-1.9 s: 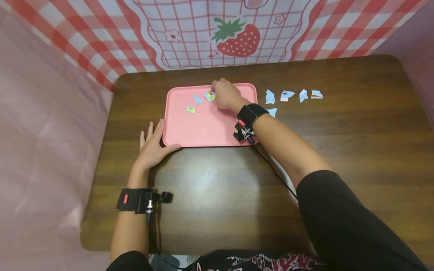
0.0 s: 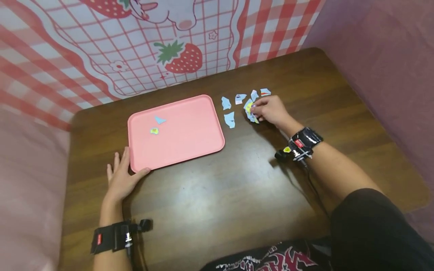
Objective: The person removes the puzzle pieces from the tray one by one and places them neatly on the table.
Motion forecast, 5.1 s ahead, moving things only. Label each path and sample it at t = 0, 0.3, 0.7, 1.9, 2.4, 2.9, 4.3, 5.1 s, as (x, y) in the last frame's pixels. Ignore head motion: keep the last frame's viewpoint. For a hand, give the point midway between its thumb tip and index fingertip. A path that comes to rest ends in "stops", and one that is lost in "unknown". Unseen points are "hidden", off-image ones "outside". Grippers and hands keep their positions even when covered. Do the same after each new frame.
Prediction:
large blue and yellow puzzle piece: (250, 111) (248, 114) (246, 117) (243, 119) stops
small triangular blue puzzle piece: (160, 120) (160, 120) (160, 120) (160, 120) (160, 120) (159, 121) (180, 121) (263, 111)
right hand: (254, 109) (251, 111) (250, 111) (201, 110) (168, 121) (167, 121) (184, 123) (265, 110)

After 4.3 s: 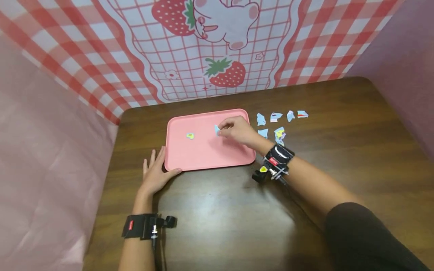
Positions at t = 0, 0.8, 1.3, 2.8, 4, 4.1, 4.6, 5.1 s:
small triangular blue puzzle piece: (218, 129) (299, 131) (298, 133) stops
right hand: (222, 132) (301, 130) (301, 132) (224, 128) (194, 136) (194, 136) (193, 136) (194, 140)

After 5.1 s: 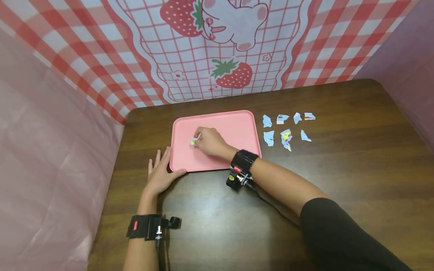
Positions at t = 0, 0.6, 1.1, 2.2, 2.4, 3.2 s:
small yellow-patterned puzzle piece: (193, 142) (226, 138) (276, 133) (319, 131) stops
right hand: (200, 141) (232, 136) (282, 132) (324, 129) (325, 128) (330, 128)

